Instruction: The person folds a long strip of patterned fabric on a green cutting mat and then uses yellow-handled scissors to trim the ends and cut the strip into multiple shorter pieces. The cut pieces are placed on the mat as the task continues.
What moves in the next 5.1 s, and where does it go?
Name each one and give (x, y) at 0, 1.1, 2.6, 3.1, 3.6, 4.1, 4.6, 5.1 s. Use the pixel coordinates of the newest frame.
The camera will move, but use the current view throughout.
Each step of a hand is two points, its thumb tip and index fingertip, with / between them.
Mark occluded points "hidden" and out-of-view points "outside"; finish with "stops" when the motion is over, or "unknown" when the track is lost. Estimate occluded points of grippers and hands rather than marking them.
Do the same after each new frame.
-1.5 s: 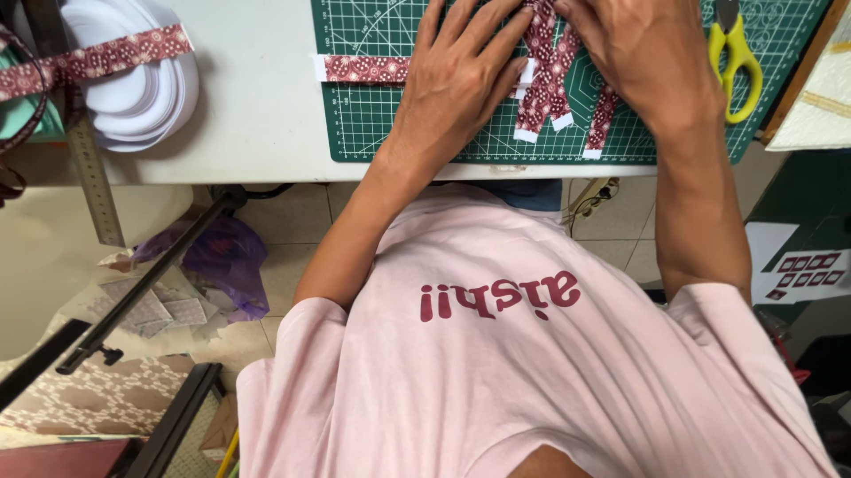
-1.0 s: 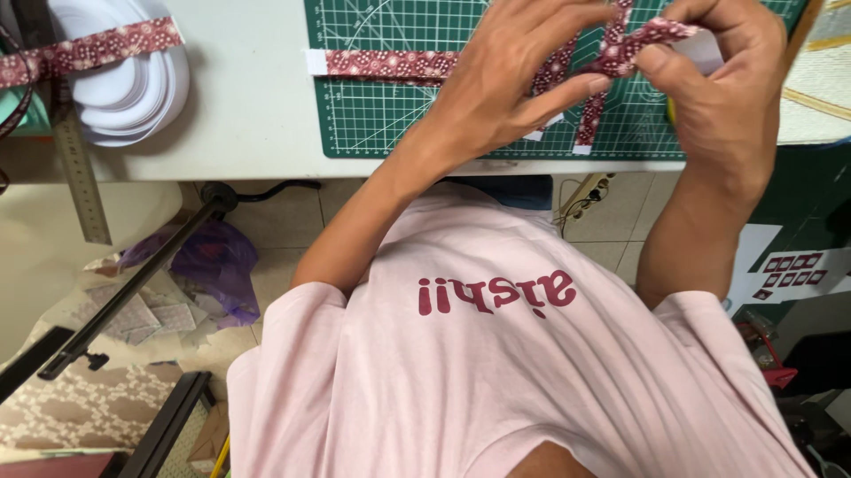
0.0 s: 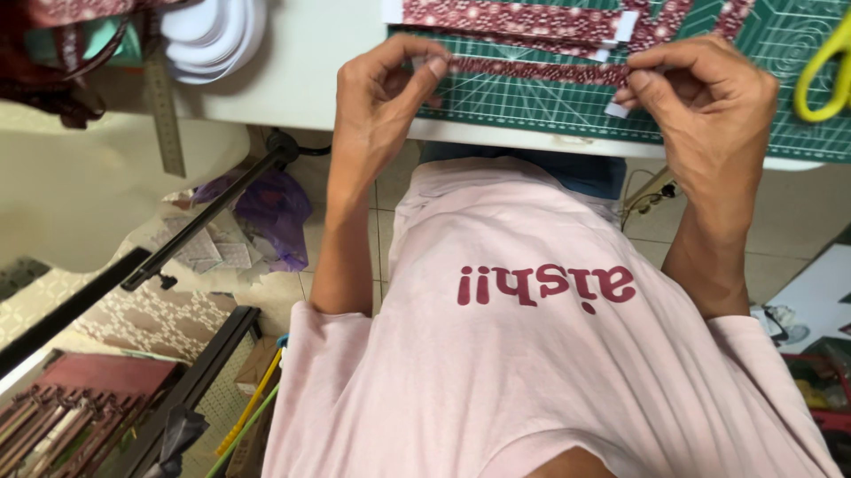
red patterned fabric strip: (532, 70) (528, 25) (528, 25) (528, 25) (528, 25) hidden hidden hidden
red patterned fabric strip: (669, 19) (669, 19) (669, 19) (709, 24) (681, 107) (500, 38) (506, 30) (573, 44)
left hand: (440, 59)/(447, 52) (441, 18)/outside (531, 17)/outside (636, 85)/(650, 23) (573, 121)/(579, 109) (398, 22)/(396, 28) (404, 11)/(391, 13) (554, 90)/(561, 18)
right hand: (640, 70)/(637, 55) (624, 42)/(649, 7) outside (742, 37)/(762, 28) unknown

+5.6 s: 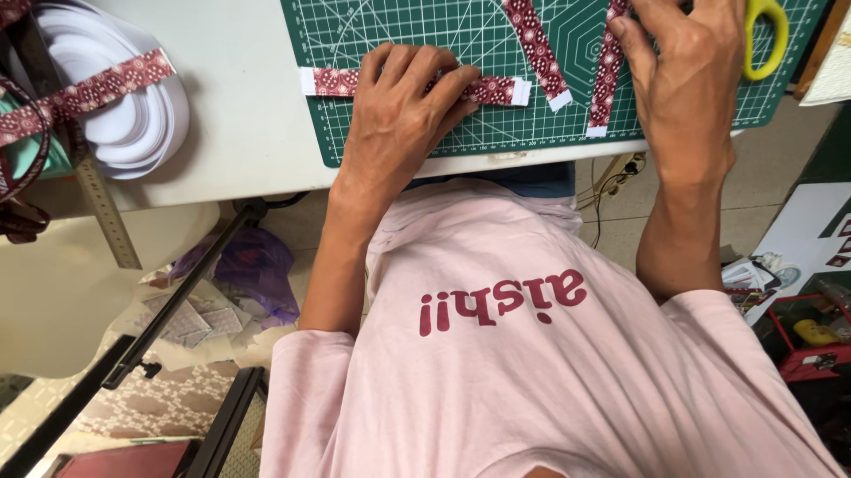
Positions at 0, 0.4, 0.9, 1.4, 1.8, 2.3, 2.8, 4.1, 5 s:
red patterned fabric strip: (613, 40) (610, 35) (604, 104) (445, 106) (405, 99) (418, 95) (435, 96) (424, 102) (424, 102)
red patterned fabric strip: (525, 24) (525, 24) (525, 24) (525, 24) (525, 24) (525, 24) (525, 24) (433, 66) (422, 94)
left hand: (475, 105)/(472, 71) (480, 119)/(471, 74) (556, 143)/(554, 93) (408, 101)/(412, 101) (333, 79)/(345, 87) (339, 66)/(323, 64) (378, 109)/(363, 68) (359, 63)/(342, 45) (342, 83)/(327, 77)
right hand: (622, 38)/outside outside (615, 90)/(627, 80) (546, 100)/(553, 97) (525, 95)/(519, 78) (512, 97)/(520, 82) (505, 118)/(513, 85) (524, 38)/(522, 21) (544, 89)/(554, 80)

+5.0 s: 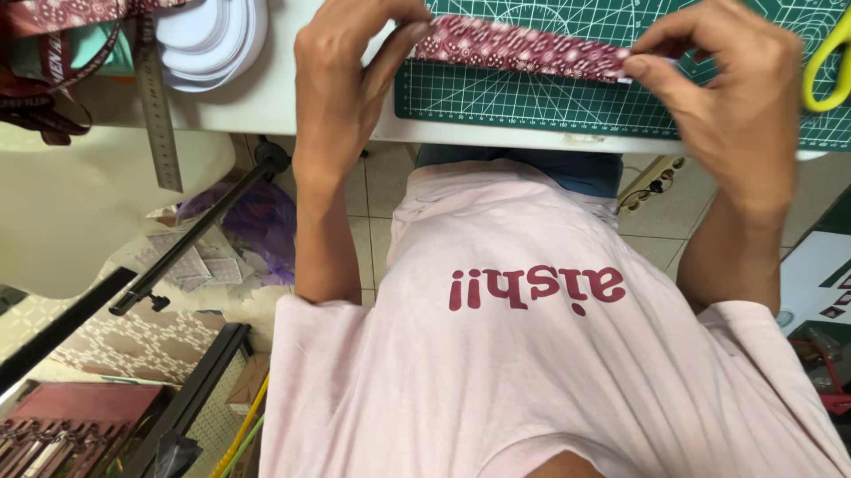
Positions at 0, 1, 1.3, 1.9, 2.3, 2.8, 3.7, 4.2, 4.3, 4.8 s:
stack of red patterned fabric strips: (512, 58) (523, 64) (515, 71) (510, 72) (504, 79) (549, 72) (595, 22) (573, 24) (572, 21) (596, 26)
left hand: (428, 27)/(417, 17) (460, 72)/(462, 38) (462, 77)/(460, 51) (455, 78)/(458, 44) (454, 82)/(452, 56) (508, 65)/(498, 44) (499, 23)/outside (500, 31)/outside (487, 29)/outside (483, 43)/(491, 11)
right hand: (634, 64)/(647, 54) (581, 87)/(597, 59) (572, 94)/(591, 67) (558, 99)/(577, 69) (557, 108)/(562, 79) (606, 88)/(603, 68) (639, 58)/(667, 0) (643, 54)/(646, 26) (666, 66)/(675, 31) (683, 67)/(706, 24)

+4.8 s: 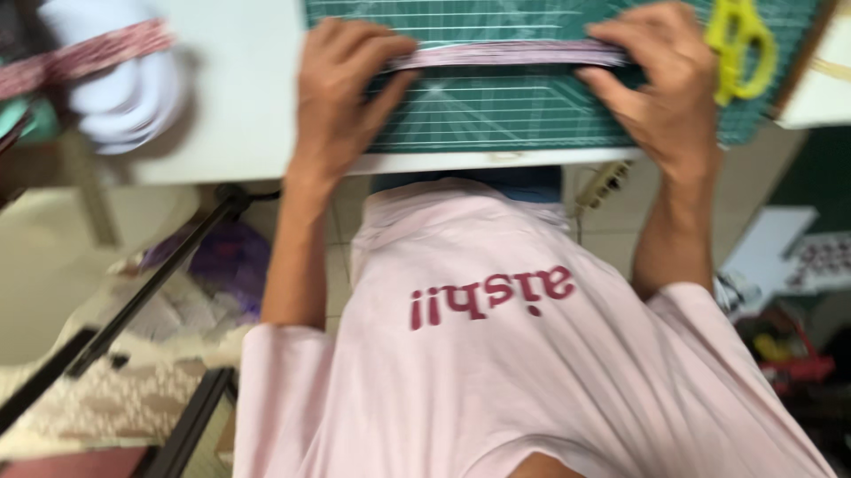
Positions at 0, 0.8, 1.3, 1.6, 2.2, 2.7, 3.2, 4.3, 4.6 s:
yellow-handled scissors: (738, 29) (738, 29) (738, 29) (738, 29) (738, 29) (738, 29) (738, 29) (678, 50) (637, 131)
stack of red patterned fabric strips: (505, 54) (456, 32) (454, 34) (424, 35) (392, 41) (388, 40) (377, 49) (332, 49) (332, 49)
red patterned fabric strip: hidden hidden hidden hidden hidden hidden (414, 46) (481, 62) (485, 41)
left hand: (405, 76)/(405, 48) (426, 81)/(412, 9) (456, 52)/(454, 11) (423, 52)/(421, 13) (392, 63)/(388, 20) (390, 61)/(385, 14) (397, 52)/(388, 15) (507, 52)/(516, 43) (521, 22)/(534, 12)
right hand: (595, 83)/(607, 44) (581, 29)/outside (542, 52)/(549, 0) (517, 53)/outside (489, 68)/(489, 10) (455, 48)/(464, 17) (465, 38)/(469, 29) (664, 105)/(673, 71) (574, 179)/(594, 129)

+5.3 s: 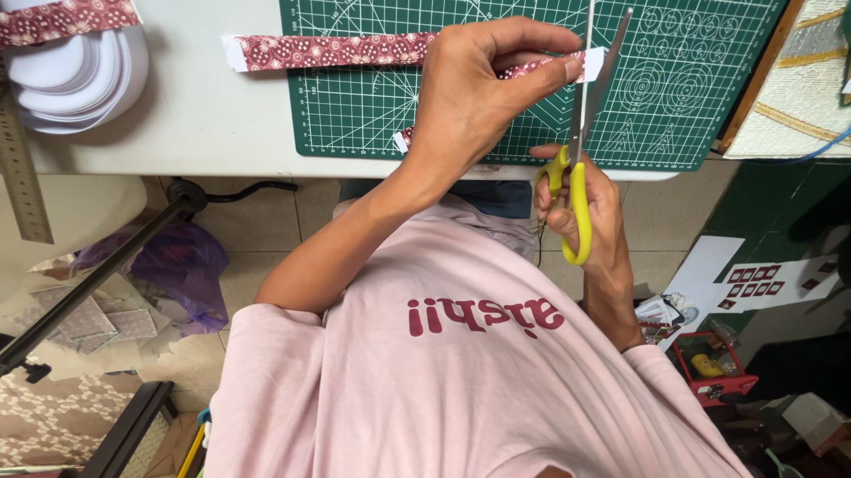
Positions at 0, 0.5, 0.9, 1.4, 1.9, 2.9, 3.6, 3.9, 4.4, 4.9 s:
yellow-handled scissors: (576, 157) (576, 154) (575, 156) (573, 161) (571, 168) (572, 91) (537, 105) (581, 93) (609, 92) (594, 149)
red patterned fabric strip: (512, 73) (514, 76) (517, 76) (517, 78) (517, 79) (512, 80) (464, 79) (471, 122) (539, 123) (491, 65)
left hand: (571, 65)/(572, 39) (575, 72)/(576, 47) (574, 71)/(576, 49) (575, 72)/(575, 53) (571, 77)/(570, 59) (509, 24)/(519, 26) (397, 1)/outside (442, 22)/outside (552, 136)/(552, 120) (542, 51)/(540, 61)
right hand: (550, 219)/(536, 150) (539, 207)/(541, 154) (538, 205)/(542, 161) (536, 207)/(542, 171) (536, 208)/(544, 185) (506, 153)/(541, 104) (491, 152)/(529, 99) (542, 144)/(560, 96) (553, 140)/(575, 102) (571, 224)/(556, 156)

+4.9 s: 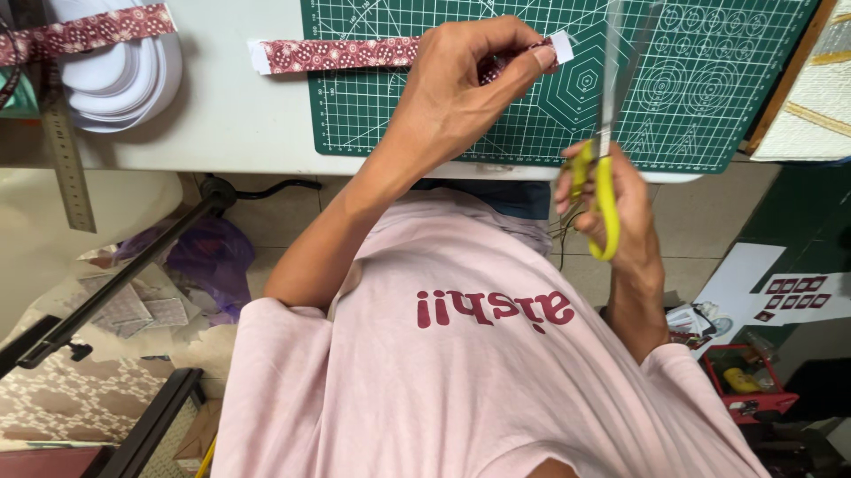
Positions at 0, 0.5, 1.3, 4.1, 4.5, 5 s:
yellow-handled scissors: (602, 146) (568, 153) (571, 154) (631, 12) outside outside
stack of red patterned fabric strips: (362, 53) (362, 53) (362, 53) outside outside outside
red patterned fabric strip: (499, 66) (520, 81) (523, 83) outside stops
left hand: (549, 51)/(548, 60) (559, 74)/(554, 85) (566, 73)/(560, 88) (405, 4)/outside outside outside
right hand: (580, 222)/(568, 154) (548, 220)/(541, 159) (544, 207)/(546, 164) (641, 13)/outside outside outside

